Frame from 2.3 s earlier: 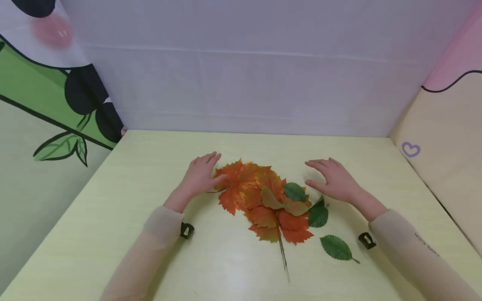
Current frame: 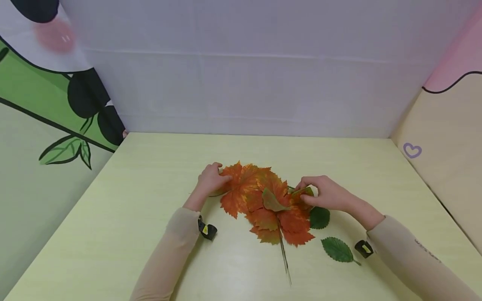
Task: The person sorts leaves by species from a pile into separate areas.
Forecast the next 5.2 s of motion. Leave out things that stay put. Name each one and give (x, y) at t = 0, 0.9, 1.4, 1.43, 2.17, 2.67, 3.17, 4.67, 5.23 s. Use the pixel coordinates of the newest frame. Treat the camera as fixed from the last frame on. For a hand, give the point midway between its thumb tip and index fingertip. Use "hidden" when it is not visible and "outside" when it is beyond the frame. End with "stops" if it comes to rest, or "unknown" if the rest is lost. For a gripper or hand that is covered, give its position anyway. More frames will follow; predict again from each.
small orange-yellow leaf: (302, 197) (310, 172) (320, 170) (321, 170) (337, 164) (346, 161) (353, 160) hidden (363, 154)
right hand: (293, 196) (299, 169) (312, 168) (312, 168) (329, 157) (342, 155) (348, 156) unknown

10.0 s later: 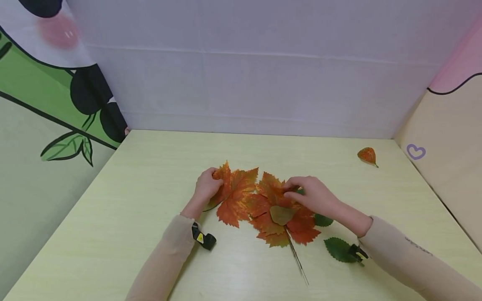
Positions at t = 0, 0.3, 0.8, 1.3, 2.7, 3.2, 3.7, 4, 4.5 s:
small orange leaf: (289, 187) (289, 180) (306, 167) (323, 160) (358, 155) (363, 154) stops
right hand: (277, 194) (287, 182) (305, 168) (321, 164) (357, 158) (365, 158) (360, 157) (342, 161) (312, 177)

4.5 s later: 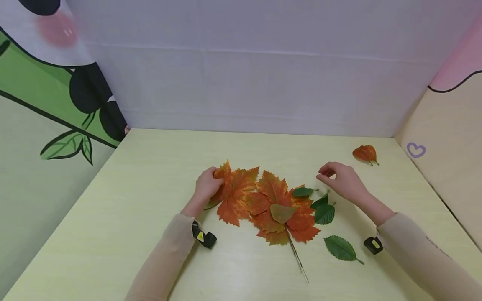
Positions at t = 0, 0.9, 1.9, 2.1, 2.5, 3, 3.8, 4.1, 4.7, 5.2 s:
small orange leaf: (282, 213) (282, 213) (280, 211) (279, 210) (279, 203) (285, 198) (300, 182) (316, 174) (335, 164) (346, 158)
right hand: (311, 175) (281, 210) (275, 215) (274, 214) (275, 207) (280, 201) (300, 188) (314, 180) (332, 170) (345, 162)

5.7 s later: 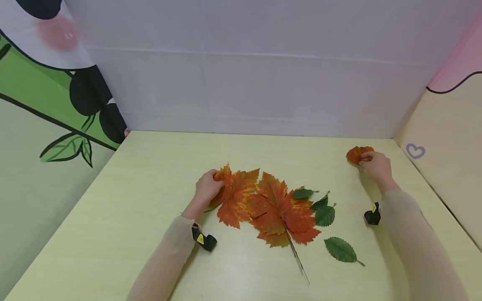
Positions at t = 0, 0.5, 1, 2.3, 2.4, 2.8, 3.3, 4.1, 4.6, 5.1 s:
green serrated leaf: (303, 194) (303, 194) (303, 194) (302, 194) (303, 195) (304, 196) (306, 193) (332, 179) (351, 175) (372, 174)
right hand: (353, 160) (354, 160) (355, 161) (300, 190) (299, 191) (300, 193) (302, 191) (329, 179) (347, 174) (367, 174)

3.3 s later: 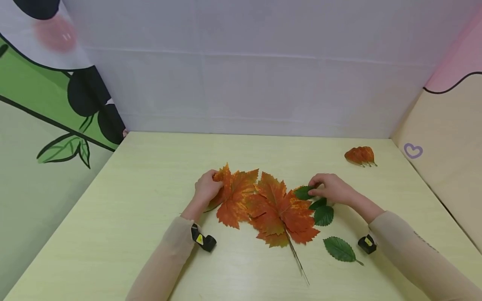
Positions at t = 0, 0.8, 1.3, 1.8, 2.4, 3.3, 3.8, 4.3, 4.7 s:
green serrated leaf: (305, 193) (331, 179) (350, 175) (371, 173) (382, 178) stops
right hand: (302, 191) (328, 179) (345, 174) (365, 173) (377, 178) (370, 172) (333, 181) (316, 191) (313, 196)

